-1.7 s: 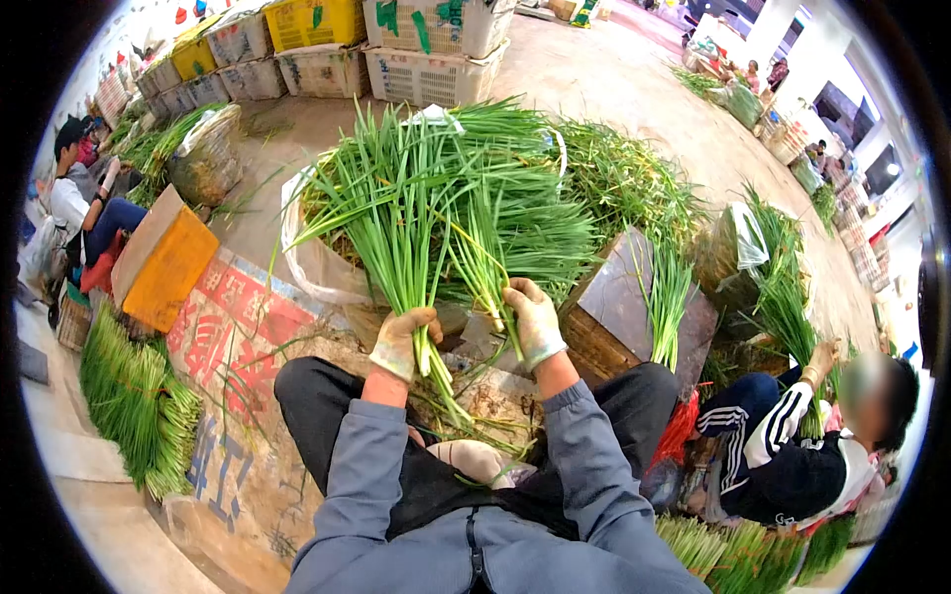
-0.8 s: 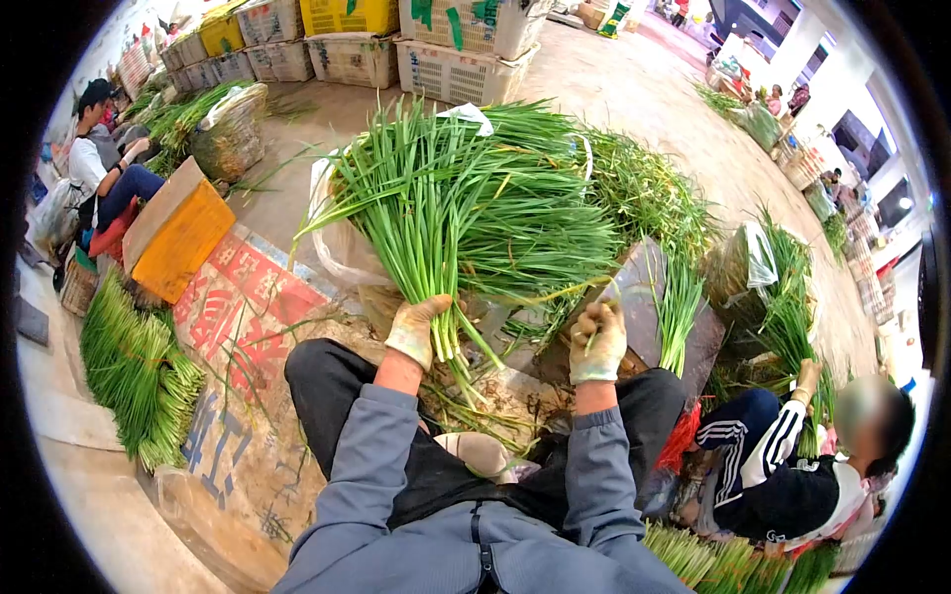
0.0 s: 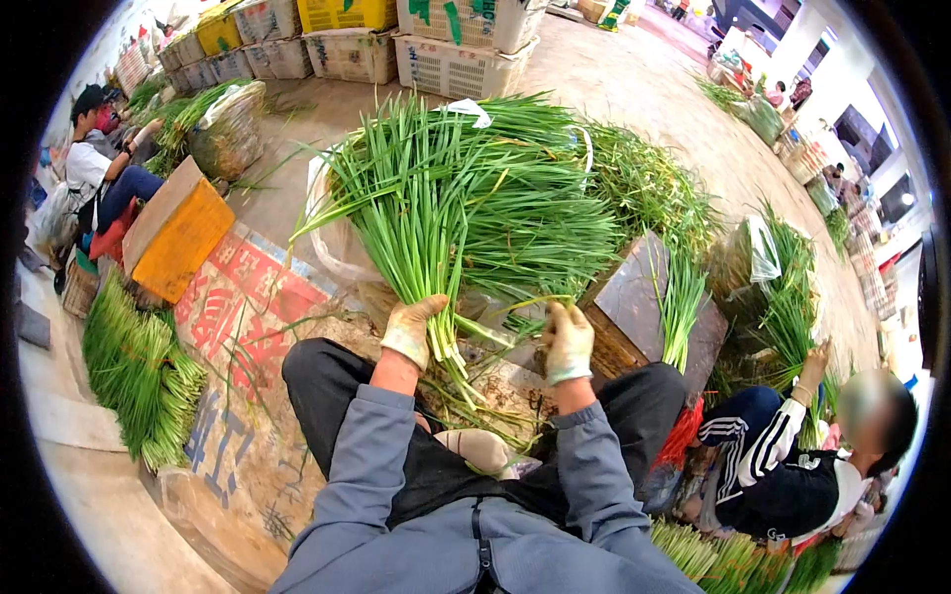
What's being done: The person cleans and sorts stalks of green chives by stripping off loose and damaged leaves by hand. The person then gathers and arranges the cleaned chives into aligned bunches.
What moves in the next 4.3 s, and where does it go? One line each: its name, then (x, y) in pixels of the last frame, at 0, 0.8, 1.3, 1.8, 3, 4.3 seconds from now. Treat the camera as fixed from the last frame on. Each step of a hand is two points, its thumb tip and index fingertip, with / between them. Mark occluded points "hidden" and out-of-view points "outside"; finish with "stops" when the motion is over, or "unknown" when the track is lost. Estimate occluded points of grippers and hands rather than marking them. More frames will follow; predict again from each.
bunch of green chives: (418, 252) (410, 249) (426, 254) (416, 252) (426, 258) (474, 234)
left hand: (442, 301)/(442, 295) (414, 302)/(429, 291) (438, 302)/(450, 299) (422, 299)/(439, 289) (431, 308)/(444, 299) (435, 319)/(420, 292)
right hand: (556, 303)/(550, 304) (477, 397)/(470, 384) (436, 351)/(439, 332) (481, 351)/(482, 315) (497, 248)/(493, 245) (465, 310)/(472, 295)

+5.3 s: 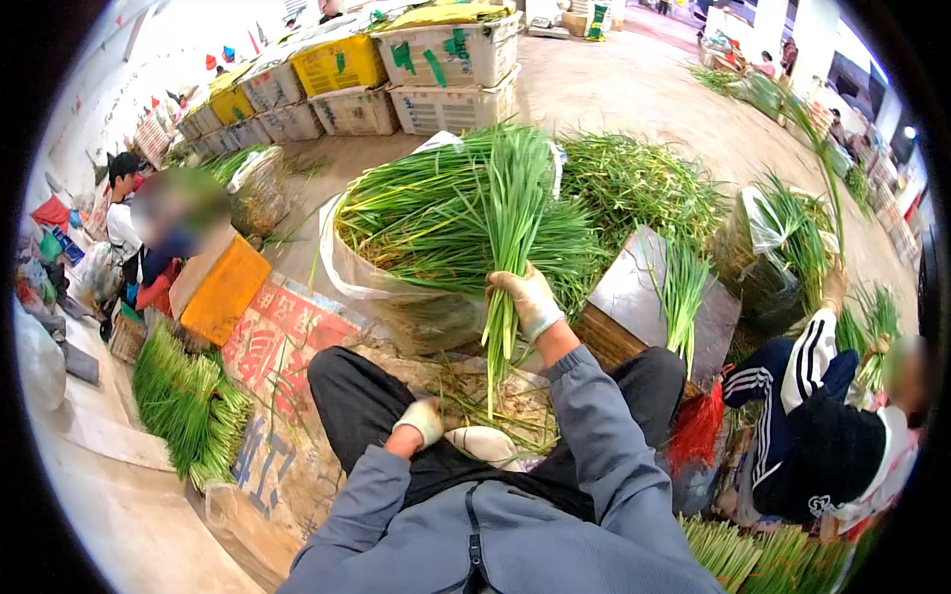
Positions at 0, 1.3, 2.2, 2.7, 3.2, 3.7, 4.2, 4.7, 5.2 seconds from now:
bunch of green chives: (510, 238) (552, 161) (479, 196) (399, 239) (406, 243) (410, 242) (411, 253) (410, 253) (402, 261)
left hand: (453, 424)/(438, 404) (593, 207)/(575, 186) (505, 214)/(513, 187) (397, 249)/(411, 207) (404, 249)/(422, 212) (420, 252)/(436, 217) (405, 252)/(422, 215) (405, 252)/(418, 219) (395, 250)/(405, 224)
right hand: (491, 276)/(495, 268) (641, 274)/(645, 259) (578, 293)/(579, 293) (551, 311)/(552, 296) (513, 356)/(512, 354) (505, 326)/(499, 308) (517, 348)/(512, 347) (552, 371)/(561, 365) (626, 313)/(621, 316)

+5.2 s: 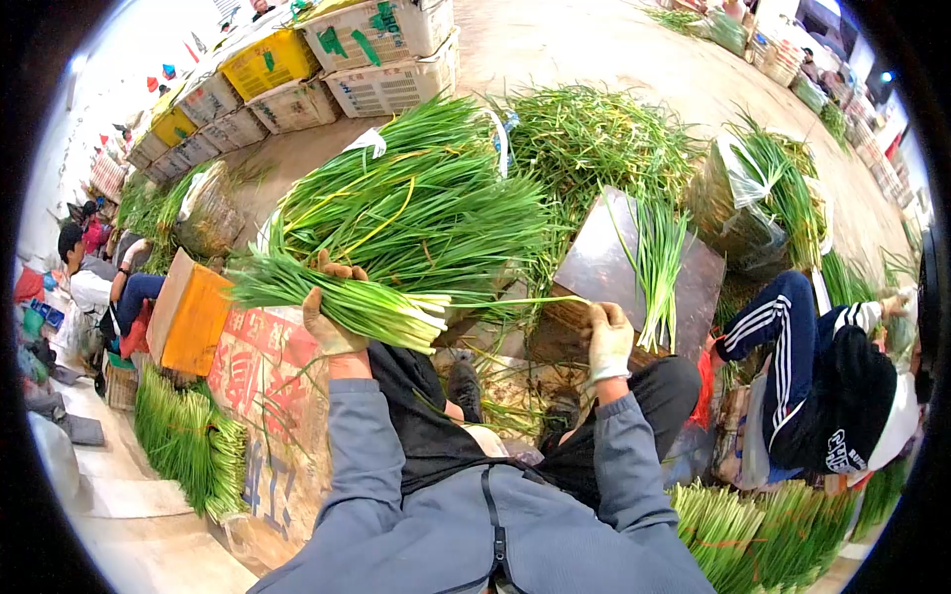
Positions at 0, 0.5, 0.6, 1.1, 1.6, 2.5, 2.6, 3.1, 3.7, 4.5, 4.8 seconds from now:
bunch of green chives: (330, 297) (318, 296) (323, 293) (326, 282) (346, 279) (324, 279) (353, 264) (366, 274) (457, 252) (719, 231) (694, 274)
left hand: (317, 289)/(326, 253) (319, 297)/(328, 254) (327, 296)/(337, 250) (352, 302)/(359, 249) (368, 298)/(372, 255) (368, 299)/(356, 257) (405, 305)/(397, 258) (404, 290)/(396, 248) (493, 268)/(479, 230) (710, 292)/(688, 257) (638, 311)/(634, 300)
right hand: (593, 306)/(588, 309) (502, 332)/(500, 317) (462, 342)/(460, 328) (454, 356)/(455, 347) (469, 346)/(469, 346) (503, 359)/(515, 337) (454, 353)/(467, 325) (557, 395)/(557, 388) (614, 358)/(604, 354) (690, 316)/(711, 296) (679, 320)/(696, 313)

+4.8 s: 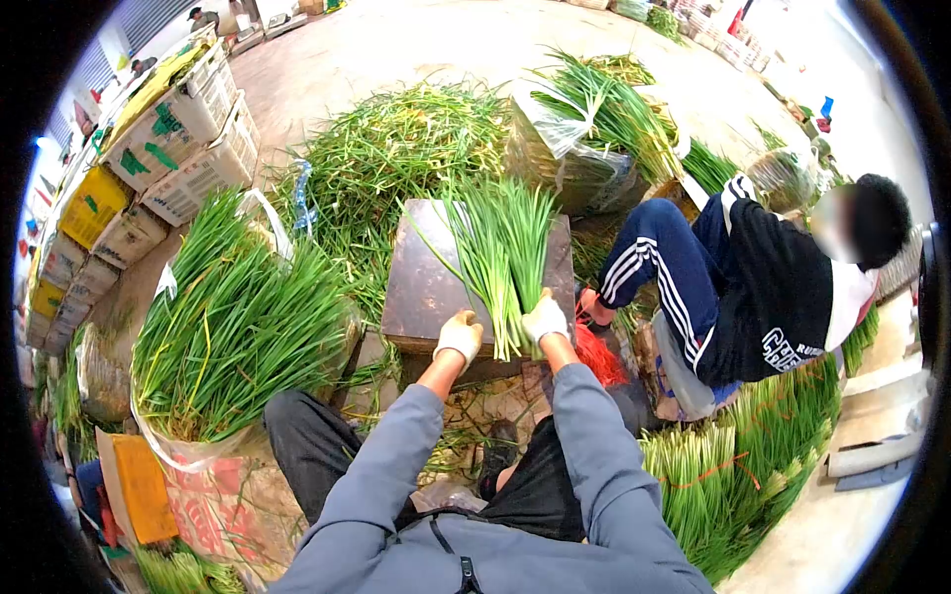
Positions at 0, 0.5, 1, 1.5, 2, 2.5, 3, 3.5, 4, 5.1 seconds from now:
bunch of green chives: (526, 255) (481, 266) (489, 293) (485, 301) (462, 314) (390, 284) (404, 289) (404, 289) (393, 293) (475, 252)
red plastic string: hidden hidden hidden hidden hidden hidden (581, 376) (582, 412) (675, 360) (436, 301)
left hand: (477, 325)/(471, 313) (475, 310)/(485, 316) (457, 339)/(461, 345) (418, 325)/(428, 325) (466, 367)/(467, 360) (420, 334)/(415, 327) (425, 327)/(416, 315) (426, 328)/(415, 310) (418, 331)/(412, 325) (468, 295)/(446, 276)
right hand: (528, 313)/(547, 294) (468, 331)/(495, 307) (478, 367)/(479, 356) (478, 379)/(478, 368) (454, 394)/(456, 388) (598, 393)/(600, 385) (578, 388)/(583, 381) (591, 434)/(590, 438) (669, 360)/(659, 359) (465, 318)/(493, 289)

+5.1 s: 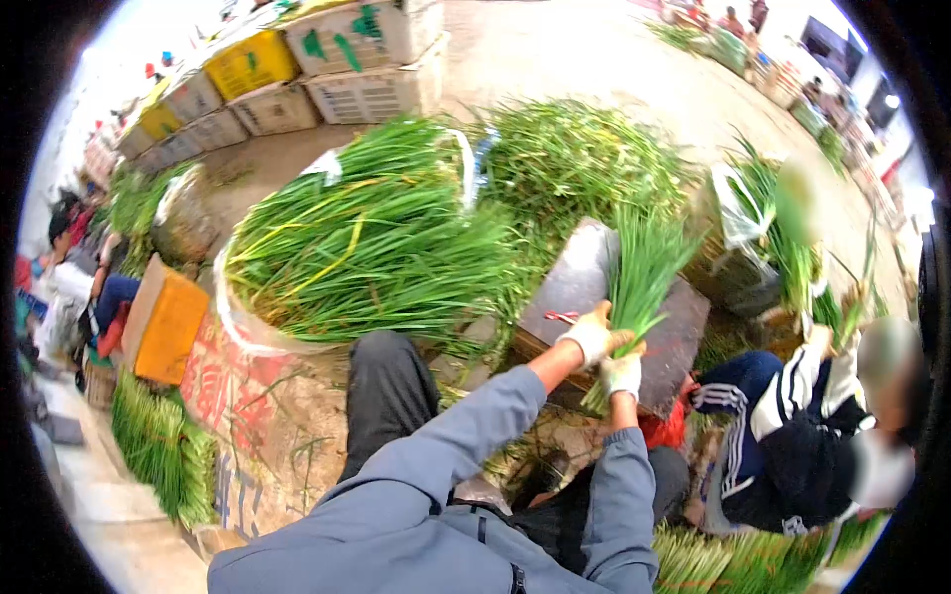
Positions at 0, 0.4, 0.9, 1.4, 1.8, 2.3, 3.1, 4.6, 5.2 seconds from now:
bunch of green chives: (636, 297) (619, 302) stops
large tied bundle of untrimmed chives: (386, 285) (386, 285) (375, 282) (401, 275) (412, 284) (423, 302) (437, 319) (340, 213) (337, 216)
left hand: (629, 336)/(612, 308) (288, 300)/(288, 278) (283, 332)/(265, 276) (296, 345)/(287, 296) (301, 350)/(302, 311) (306, 372)/(313, 311) (347, 374)/(348, 294) (304, 252)/(298, 260) (291, 257)/(304, 263)
right hand: (603, 351)/(635, 338) (587, 352)/(639, 329) (461, 405)/(479, 372) (340, 350)/(360, 347) (359, 356)/(372, 361) (350, 371)/(357, 365) (385, 368)/(384, 356) (310, 274)/(344, 222) (303, 277)/(343, 218)

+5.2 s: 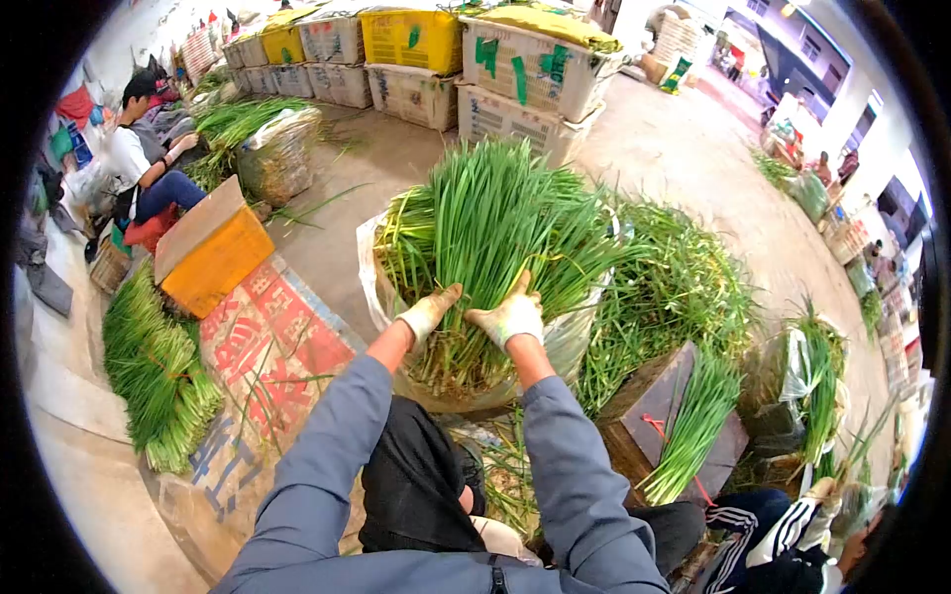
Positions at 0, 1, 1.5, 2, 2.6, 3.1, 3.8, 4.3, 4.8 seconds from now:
large tied bundle of untrimmed chives: (490, 252) (501, 272) (538, 328) (523, 315) (517, 303) (510, 296) (520, 303) (538, 330) (578, 370)
white plastic sack of chives: (478, 297) (491, 294) (506, 338) (501, 330) (489, 325) (488, 313) (486, 320) (498, 333) (523, 357)
left hand: (462, 286)/(454, 291) (408, 331)/(403, 334) (467, 443)/(464, 445) (448, 447)/(452, 452) (423, 406)/(426, 406) (497, 404)/(434, 375) (479, 419)/(441, 397) (466, 464)/(453, 440) (496, 508)/(486, 483)
right hand: (473, 314)/(535, 274) (492, 347)/(555, 303) (521, 397)/(576, 350) (510, 382)/(555, 321) (503, 370)/(558, 315) (516, 351)/(564, 315) (490, 368)/(554, 322) (509, 408)/(571, 361) (533, 450)/(590, 402)

